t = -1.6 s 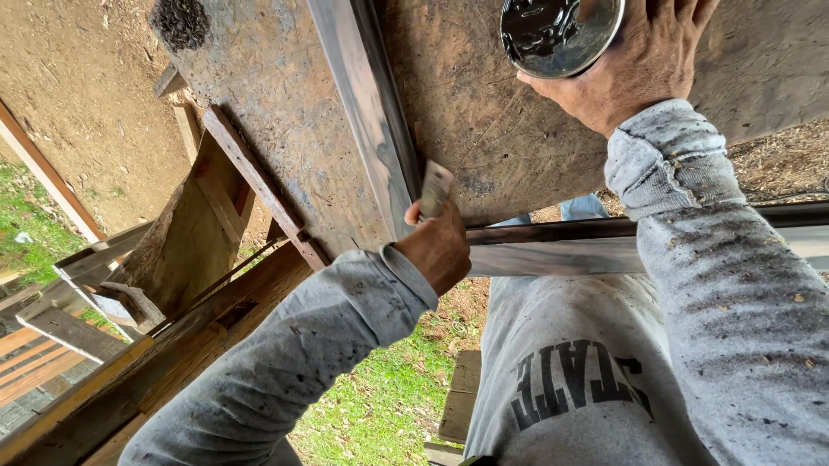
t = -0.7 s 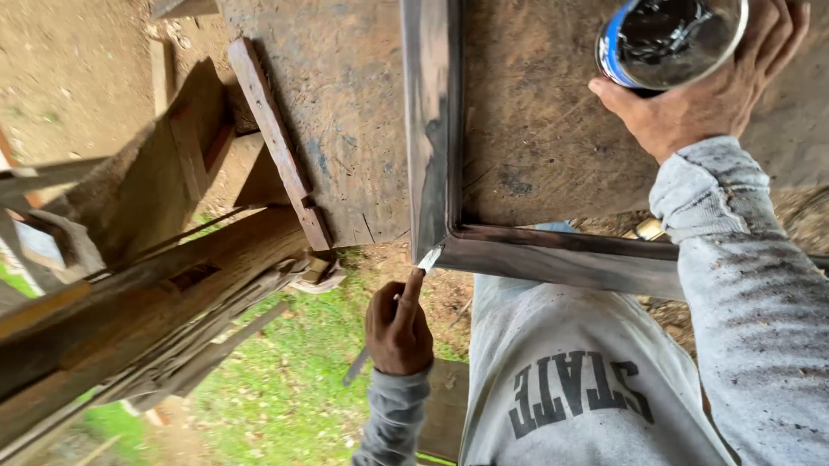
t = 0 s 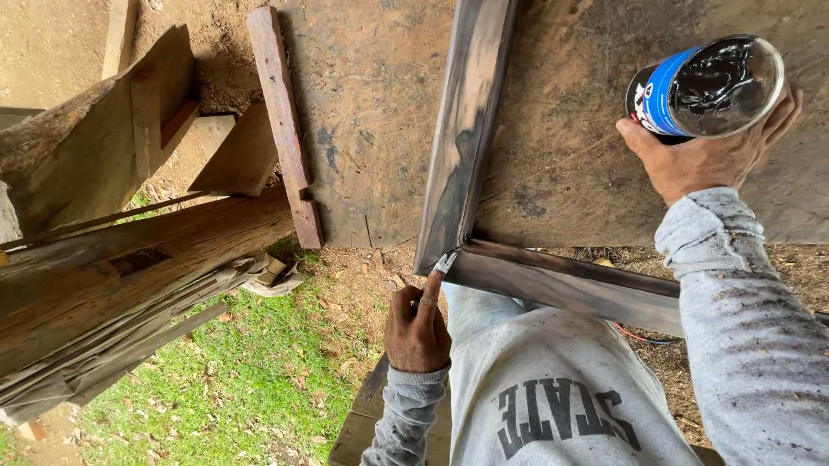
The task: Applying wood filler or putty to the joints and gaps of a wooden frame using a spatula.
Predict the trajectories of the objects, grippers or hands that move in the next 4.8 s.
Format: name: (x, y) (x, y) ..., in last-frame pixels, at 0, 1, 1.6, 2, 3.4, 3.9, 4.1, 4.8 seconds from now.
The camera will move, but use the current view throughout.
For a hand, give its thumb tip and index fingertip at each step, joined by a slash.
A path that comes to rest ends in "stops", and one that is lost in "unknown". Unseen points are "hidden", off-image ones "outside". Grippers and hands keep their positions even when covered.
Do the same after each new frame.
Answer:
epoxy can with blue and black label: (703, 89) (709, 83) (720, 80) (720, 79) (721, 72) (722, 71) (729, 66) (736, 62)
long thin metal spatula: (440, 269) (449, 268) (436, 270) (436, 271) (425, 271) (449, 272) (415, 280) (418, 289)
left hand: (430, 302)/(434, 271) (434, 306)/(440, 271) (426, 308)/(431, 273) (422, 306)/(429, 275) (417, 310)/(419, 276) (429, 310)/(437, 273) (408, 313)/(409, 286) (411, 304)/(415, 297)
right hand: (632, 140)/(762, 71) (637, 139)/(770, 67) (647, 138)/(781, 70) (646, 134)/(763, 58) (654, 129)/(771, 54) (655, 132)/(779, 54) (667, 128)/(779, 58) (684, 121)/(778, 62)

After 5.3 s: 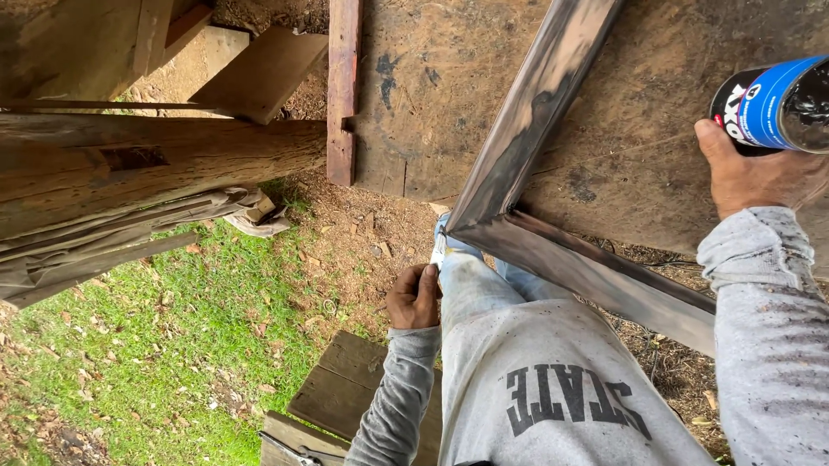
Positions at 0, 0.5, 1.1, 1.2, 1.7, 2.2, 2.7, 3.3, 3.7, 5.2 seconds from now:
long thin metal spatula: (437, 258) (435, 258) (431, 253) (432, 258) (429, 251) (430, 257) (434, 252) (427, 244) (448, 258) (450, 244)
left hand: (431, 269)/(438, 272) (428, 270)/(431, 270) (426, 267)/(430, 271) (426, 270)/(428, 272) (422, 264)/(425, 267) (422, 270)/(423, 272) (424, 264)/(424, 268) (424, 257)/(432, 267) (445, 267)/(454, 274) (446, 272)/(439, 249)
right hand: (711, 152)/(807, 112) (710, 150)/(803, 107) (710, 147)/(822, 104) (707, 147)/outside (707, 147)/(825, 101) (702, 147)/(826, 100) (709, 143)/(823, 96) (711, 144)/outside (702, 145)/(825, 95) (695, 150)/outside

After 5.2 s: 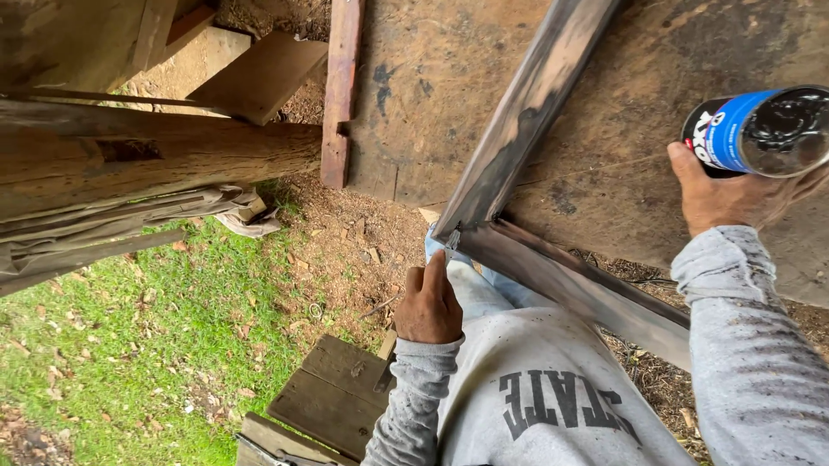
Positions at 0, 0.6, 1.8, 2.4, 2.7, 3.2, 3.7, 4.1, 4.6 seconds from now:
epoxy can with blue and black label: (756, 132) (804, 119) (820, 113) (821, 154) (774, 154) (702, 100) (713, 82) (725, 76) (735, 72)
long thin metal spatula: (449, 247) (445, 270) (447, 269) (455, 256) (459, 249) (481, 223) (585, 147) (750, 44) (728, 53)
left hand: (443, 275)/(438, 251) (451, 294)/(438, 275) (450, 280)/(444, 260) (438, 266)/(444, 260) (444, 269)/(451, 262) (465, 246)/(465, 236) (557, 169)/(562, 151) (717, 70)/(749, 35) (697, 79)/(722, 46)
right hand: (683, 174)/(807, 137) (722, 152)/(822, 117) (708, 131)/outside (738, 150)/outside (692, 151)/(793, 151) (650, 115)/(752, 91) (664, 92)/(761, 70) (674, 89)/(783, 58) (686, 86)/(800, 49)

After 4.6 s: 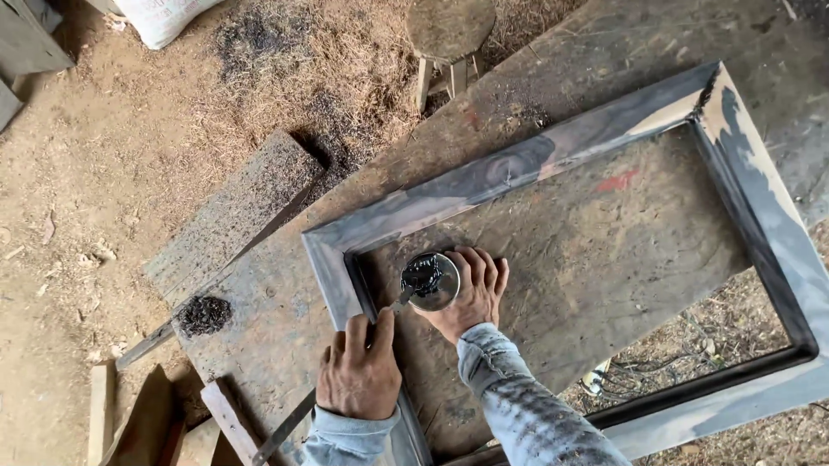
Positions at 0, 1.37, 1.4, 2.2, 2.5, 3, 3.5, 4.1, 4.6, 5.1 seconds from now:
epoxy can with blue and black label: (430, 281) (527, 271) (526, 271) (510, 271) (509, 271) stops
long thin metal spatula: (389, 312) (440, 288) (440, 283) (469, 201) (468, 195) (468, 192) (472, 192) (476, 193) (476, 188) (460, 194)
left hand: (382, 341)/(382, 313) (426, 303)/(429, 292) (427, 300)/(428, 287) (447, 218)/(473, 194) (451, 212)/(470, 190) (452, 209)/(469, 187) (457, 211)/(474, 189) (453, 217)/(471, 195) (451, 213)/(467, 188) (435, 221)/(456, 191)
right hand: (414, 303)/(449, 250) (498, 276)/(549, 241) (499, 281)/(548, 244) (492, 292)/(538, 245) stops

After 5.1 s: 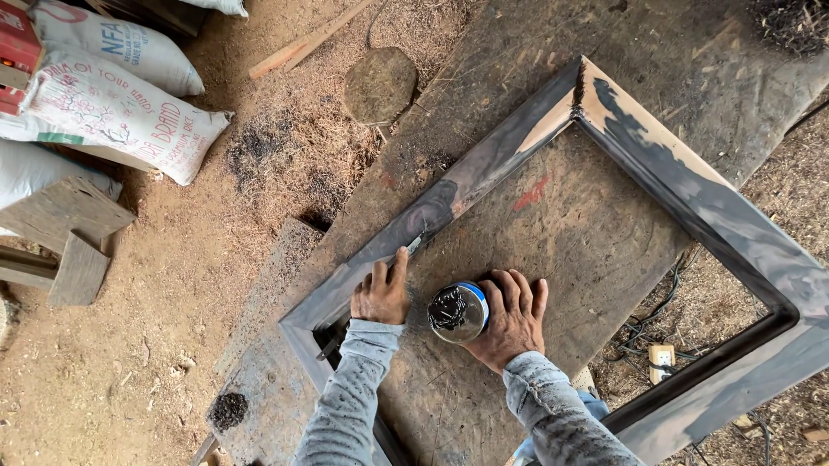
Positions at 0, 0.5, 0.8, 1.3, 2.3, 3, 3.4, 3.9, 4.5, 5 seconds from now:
epoxy can with blue and black label: (459, 312) (461, 311) (460, 310) (461, 311) (463, 305) (463, 306) (463, 306) (467, 305) (477, 313) (496, 315)
long thin metal spatula: (409, 249) (415, 248) (414, 249) (418, 251) (346, 333) (348, 338) (347, 336) (349, 335) (399, 330) (328, 378)
left hand: (396, 278)/(403, 249) (401, 281)/(406, 248) (402, 280)/(404, 249) (404, 283)/(409, 251) (411, 270)/(412, 249) (415, 265)/(412, 251) (416, 267)/(414, 250) (419, 264)/(415, 251) (398, 348)/(389, 335) (334, 402)/(324, 385)
right hand: (452, 336)/(479, 279) (451, 336)/(481, 278) (450, 334)/(481, 278) (453, 333)/(482, 279) (454, 328)/(482, 276) (455, 328)/(485, 275) (456, 327)/(485, 275) (456, 330)/(487, 276) (467, 337)/(487, 285) (471, 344)/(505, 285)

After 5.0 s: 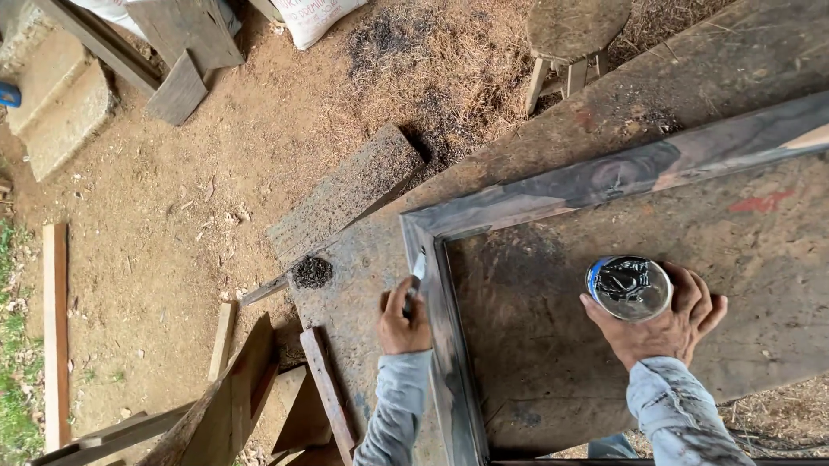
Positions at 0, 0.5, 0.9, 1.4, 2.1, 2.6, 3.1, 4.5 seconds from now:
long thin metal spatula: (416, 276) (432, 260) (433, 254) (418, 244) (343, 239) (335, 253) (342, 237) (580, 305)
left hand: (414, 300)/(410, 280) (430, 287)/(425, 262) (430, 282)/(426, 256) (401, 268)/(414, 247) (388, 245)/(414, 237) (385, 243)/(410, 234) (385, 242)/(415, 237) (564, 311)/(582, 297)

